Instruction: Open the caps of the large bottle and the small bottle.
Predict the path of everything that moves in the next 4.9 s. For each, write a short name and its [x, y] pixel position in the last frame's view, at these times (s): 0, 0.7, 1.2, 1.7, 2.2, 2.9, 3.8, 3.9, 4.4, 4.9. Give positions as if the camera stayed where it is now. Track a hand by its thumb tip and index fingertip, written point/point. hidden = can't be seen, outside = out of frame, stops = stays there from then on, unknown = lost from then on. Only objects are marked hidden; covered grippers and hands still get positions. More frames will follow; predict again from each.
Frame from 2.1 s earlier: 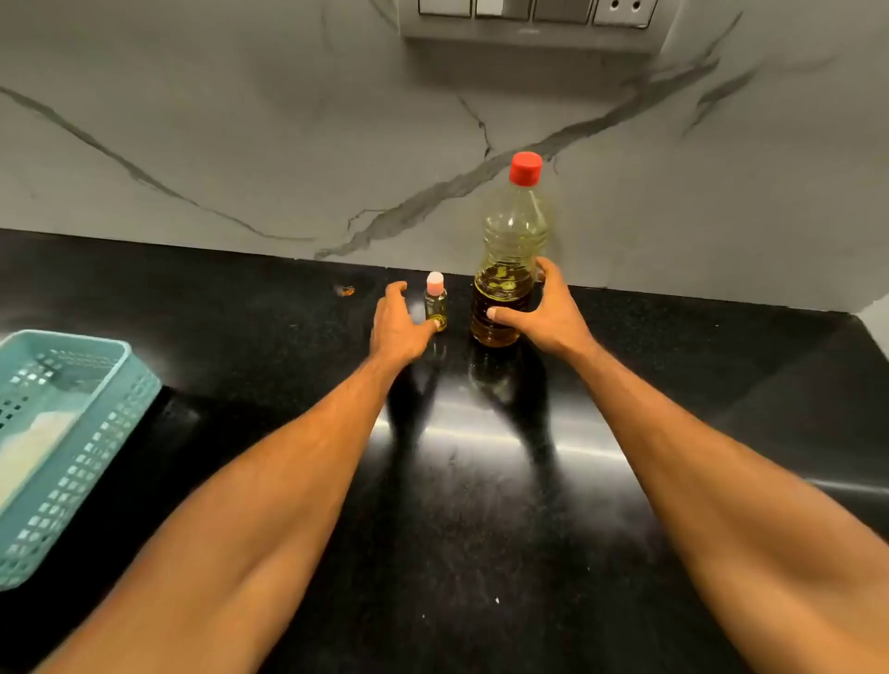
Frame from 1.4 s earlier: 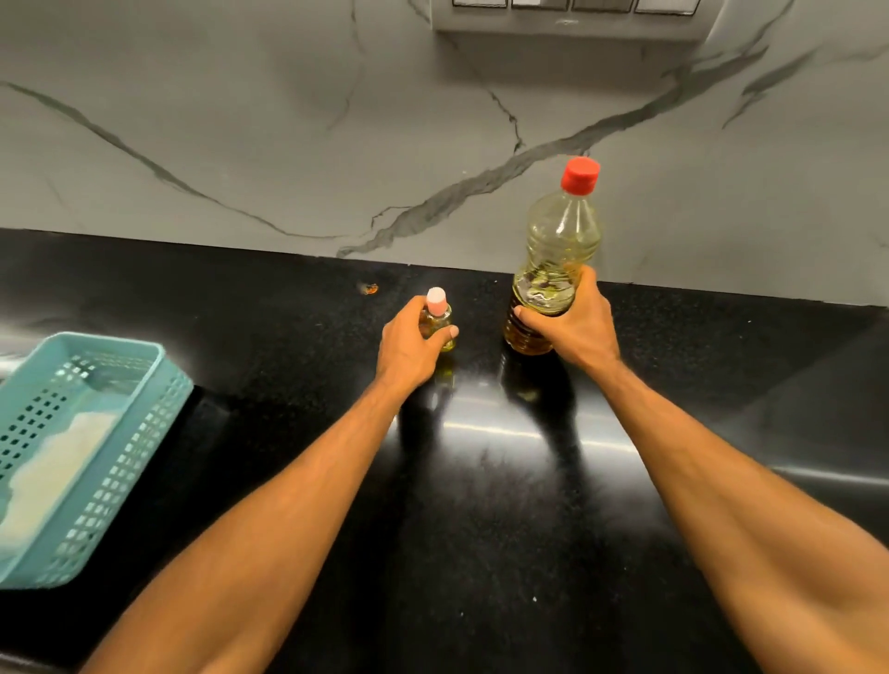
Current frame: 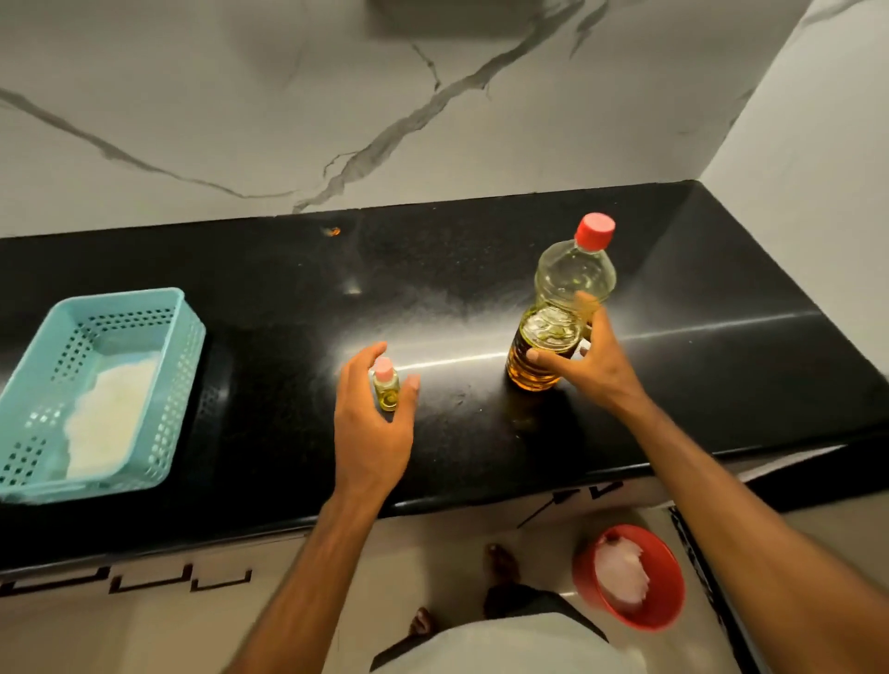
small clear bottle: [386, 391] [386, 390] [386, 390] [386, 390] [386, 390] [386, 390] [386, 390] [386, 390] [386, 390] [429, 363]
red bottle cap: [596, 228] [597, 229] [595, 229] [597, 228] [597, 230] [471, 289] [454, 316] [454, 315] [459, 309] [459, 309]
small pink cap: [383, 367] [382, 368] [382, 368] [382, 368] [382, 368] [382, 368] [382, 368] [382, 368] [382, 368] [428, 331]
left hand: [412, 377]/[388, 347] [615, 233]/[603, 217] [630, 230]/[592, 182] [608, 238]/[594, 193] [604, 235]/[595, 199] [475, 271]/[472, 287] [454, 299]/[446, 303] [464, 292]/[454, 292] [409, 363]/[386, 335] [453, 331]/[426, 334]
right hand: [527, 356]/[567, 300] [542, 334]/[563, 290] [539, 336]/[563, 287] [540, 336]/[562, 289] [541, 336]/[565, 290] [539, 338]/[565, 292] [537, 340]/[561, 294] [538, 344]/[564, 297] [469, 426]/[473, 398] [401, 373]/[412, 359]

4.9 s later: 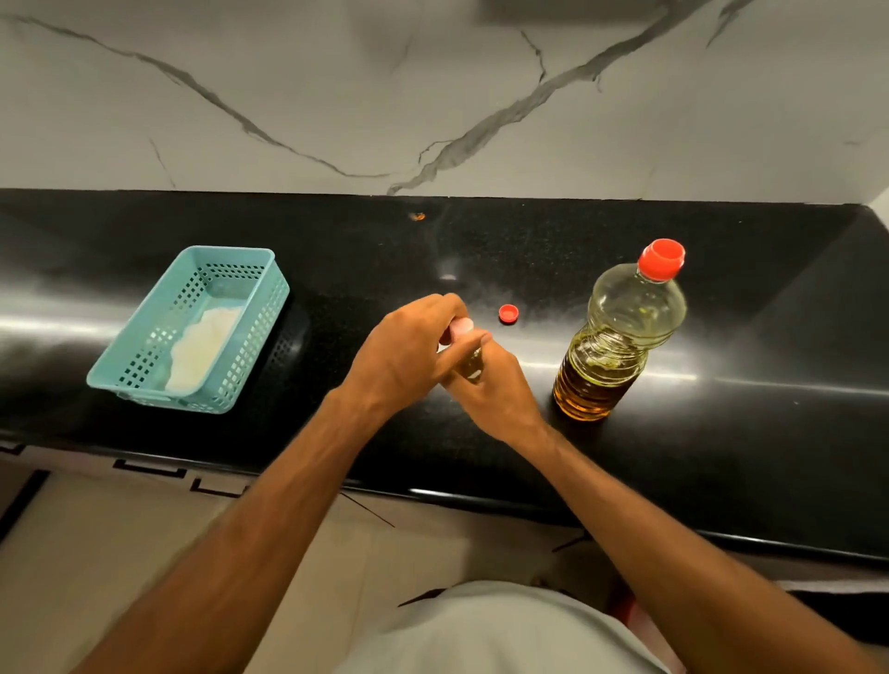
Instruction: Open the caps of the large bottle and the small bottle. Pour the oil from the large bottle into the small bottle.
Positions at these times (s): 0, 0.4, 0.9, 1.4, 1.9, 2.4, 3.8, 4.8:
large plastic oil bottle: [618, 338] [618, 338] [618, 338] [618, 338] [618, 338] [618, 338] [618, 338] [625, 202]
small clear bottle: [469, 361] [481, 349] [483, 345] [481, 352] [481, 359] [503, 378] [446, 192] [475, 170]
small pink cap: [460, 329] [476, 314] [475, 313] [476, 321] [417, 277] [424, 320] [419, 307] [419, 307]
left hand: [483, 334]/[457, 331] [491, 321]/[486, 272] [478, 323]/[485, 284] [480, 330]/[482, 299] [425, 273]/[426, 266] [424, 322]/[421, 318] [463, 177]/[443, 147] [500, 153]/[471, 103]
right hand: [430, 365]/[446, 353] [443, 352]/[457, 342] [442, 345]/[451, 331] [444, 352]/[451, 340] [443, 359]/[470, 372] [467, 375]/[492, 385] [682, 292]/[707, 284] [572, 235]/[629, 137]

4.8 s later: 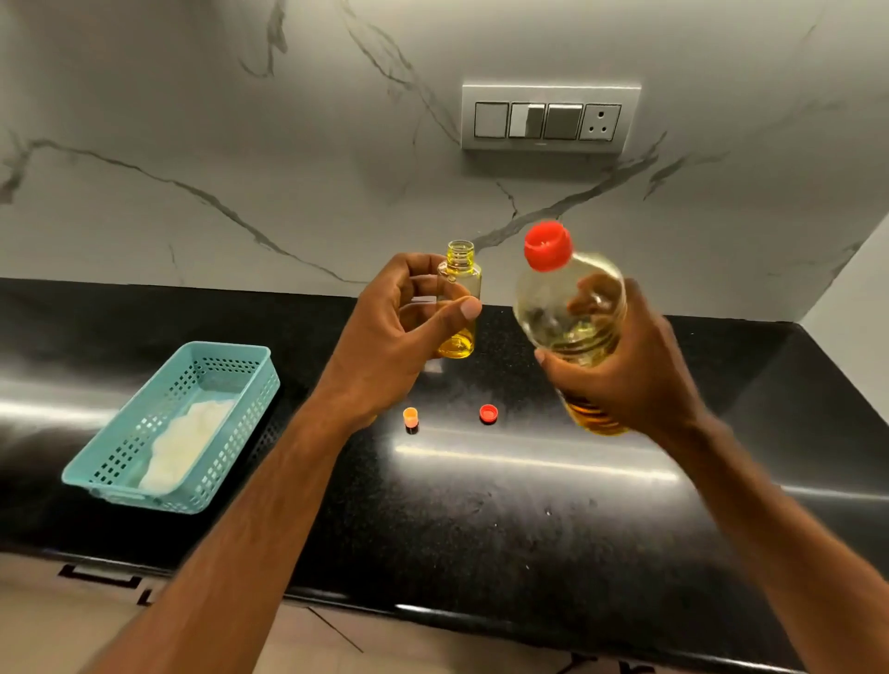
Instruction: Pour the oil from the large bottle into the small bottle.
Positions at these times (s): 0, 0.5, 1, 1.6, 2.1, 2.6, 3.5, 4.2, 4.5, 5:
large plastic oil bottle: [578, 333] [592, 265] [595, 255] [601, 257] [624, 207] hidden hidden hidden hidden hidden
small clear bottle: [457, 302] [464, 281] [456, 282] [453, 284] [454, 267] hidden hidden hidden hidden hidden
left hand: [475, 302]/[453, 260] [484, 284]/[467, 238] [479, 272]/[461, 239] [470, 281]/[460, 239] [470, 262]/[457, 222] unknown
right hand: [537, 358]/[577, 285] [554, 319]/[582, 215] [564, 308]/[585, 195] [576, 314]/[589, 200] [599, 275]/[601, 142] unknown

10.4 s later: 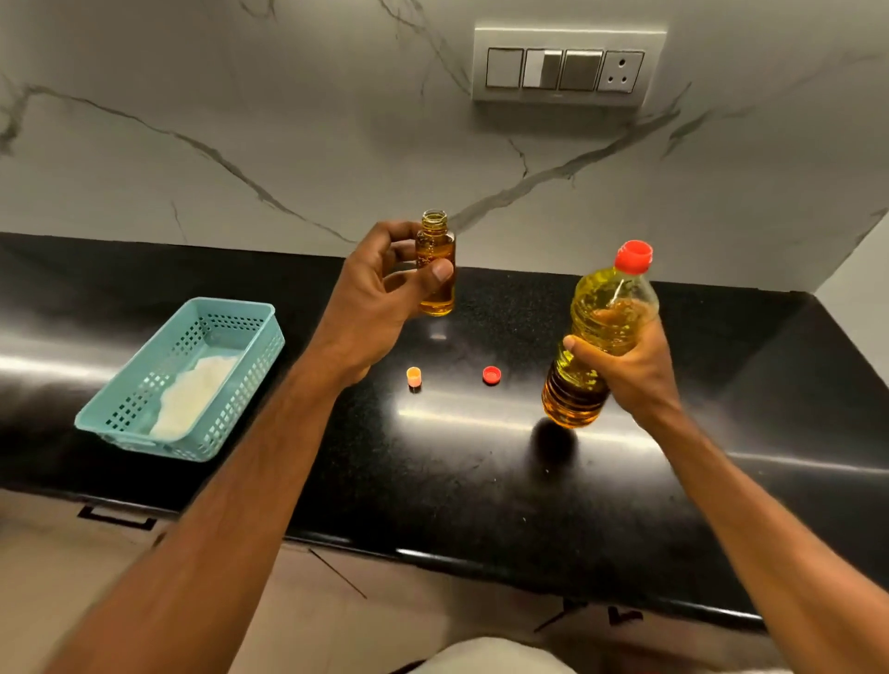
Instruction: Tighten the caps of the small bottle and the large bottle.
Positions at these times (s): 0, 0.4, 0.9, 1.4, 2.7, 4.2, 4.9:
large plastic oil bottle: [599, 338] [581, 361] stops
small clear bottle: [435, 265] [419, 316] [401, 325] [371, 328] [344, 321] [357, 320] [371, 320]
small pink cap: [414, 377] [414, 377] [414, 377] [414, 377] [346, 262] [362, 279] hidden
left hand: [449, 262]/[435, 229] [431, 317]/[416, 285] [415, 327]/[402, 297] [389, 334]/[375, 305] [371, 314]/[358, 286] [389, 311]/[376, 279] [397, 314]/[386, 283]
right hand: [566, 347]/[608, 300] [553, 365]/[598, 321] [563, 384]/[610, 351] [423, 402]/[424, 375] [356, 270]/[350, 241] [349, 260]/[388, 240] [329, 269]/[377, 265]

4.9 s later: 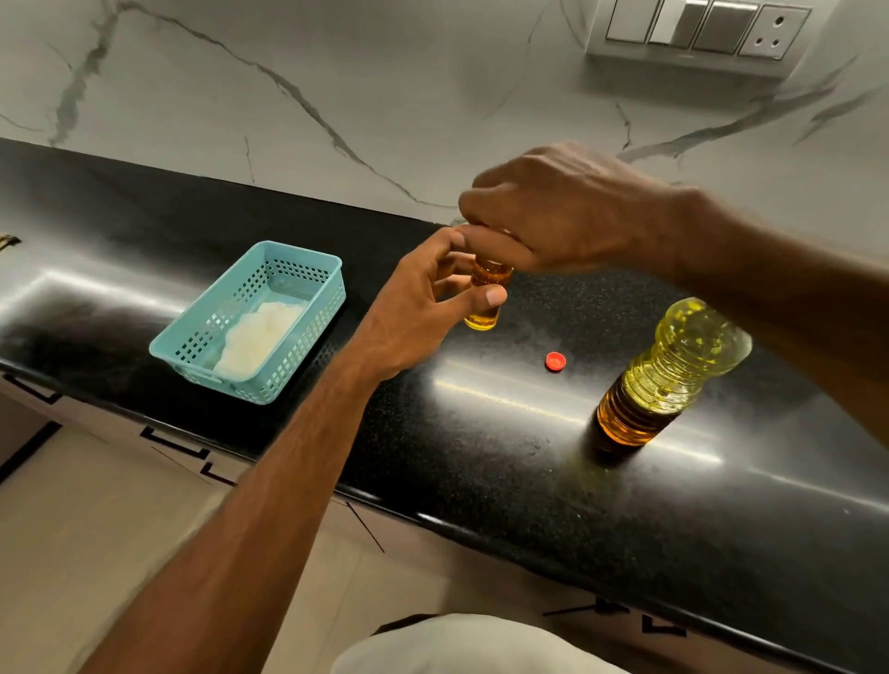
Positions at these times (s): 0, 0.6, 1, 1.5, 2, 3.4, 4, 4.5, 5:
small clear bottle: [486, 289] [487, 289] [485, 287] [466, 335] [449, 360] [471, 369] stops
red bottle cap: [556, 361] [556, 361] [556, 361] [556, 361] hidden [753, 289] stops
small pink cap: hidden hidden hidden [469, 309] [451, 338] [468, 345] stops
left hand: [499, 286]/[489, 250] [503, 284]/[490, 247] [502, 285]/[488, 251] [476, 341]/[466, 314] [458, 366]/[448, 344] [750, 354]/[708, 271] [743, 354]/[700, 266] [742, 353]/[694, 269] [739, 354]/[694, 273]
right hand: [450, 227]/[490, 228] [451, 222]/[505, 234] [452, 224]/[521, 233] [525, 317]/[537, 306] [554, 368]/[546, 360] [753, 296]/[737, 270] [740, 288]/[727, 270] [724, 289]/[729, 272] [725, 292]/[739, 278]

